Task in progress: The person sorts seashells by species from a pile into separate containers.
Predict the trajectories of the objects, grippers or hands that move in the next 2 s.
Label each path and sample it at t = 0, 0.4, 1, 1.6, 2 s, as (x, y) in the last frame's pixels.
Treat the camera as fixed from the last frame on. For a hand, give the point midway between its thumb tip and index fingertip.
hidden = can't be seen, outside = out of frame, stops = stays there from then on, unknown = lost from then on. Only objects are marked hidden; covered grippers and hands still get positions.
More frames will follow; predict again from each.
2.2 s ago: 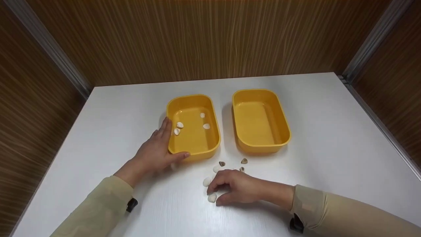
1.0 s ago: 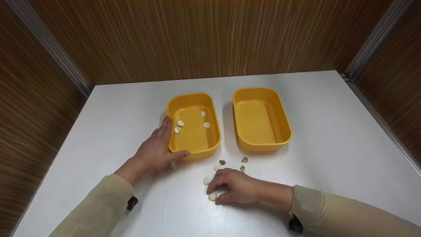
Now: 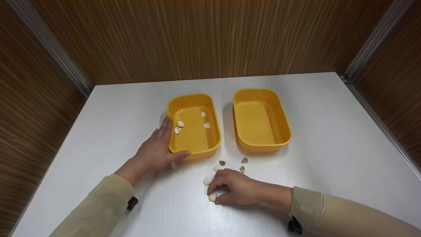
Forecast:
white seashell: (212, 197) (214, 198) (213, 195) (214, 184) (209, 152)
right hand: (216, 197) (217, 198) (217, 196) (217, 183) (212, 153)

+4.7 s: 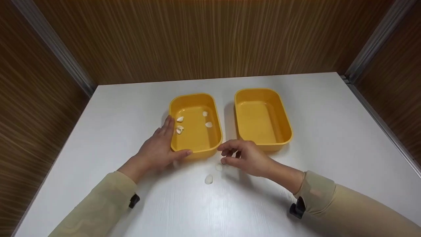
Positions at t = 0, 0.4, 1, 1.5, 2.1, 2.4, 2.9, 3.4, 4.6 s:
right hand: (224, 155) (223, 164) (222, 169) (223, 173) stops

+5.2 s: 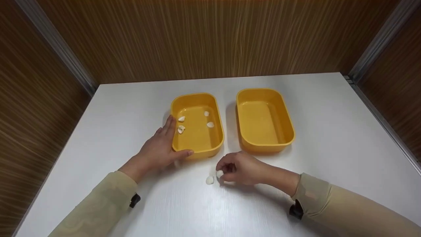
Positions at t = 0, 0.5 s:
white seashell: (220, 174) (210, 143)
right hand: (224, 174) (214, 144)

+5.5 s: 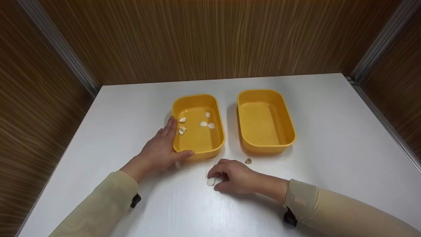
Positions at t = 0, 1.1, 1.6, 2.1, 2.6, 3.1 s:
white seashell: (211, 182) (211, 183) (211, 183) (212, 183) (213, 181) (212, 164)
right hand: (216, 181) (217, 182) (217, 181) (218, 182) (217, 181) (216, 163)

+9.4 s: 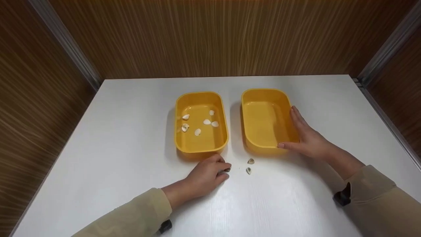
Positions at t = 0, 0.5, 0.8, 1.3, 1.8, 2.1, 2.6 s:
small brown seashell: (227, 169) (226, 171) (226, 173) (227, 172) (237, 160) (238, 136) (248, 110)
left hand: (233, 170) (232, 171) (232, 173) (233, 172) (242, 161) (243, 138) (254, 111)

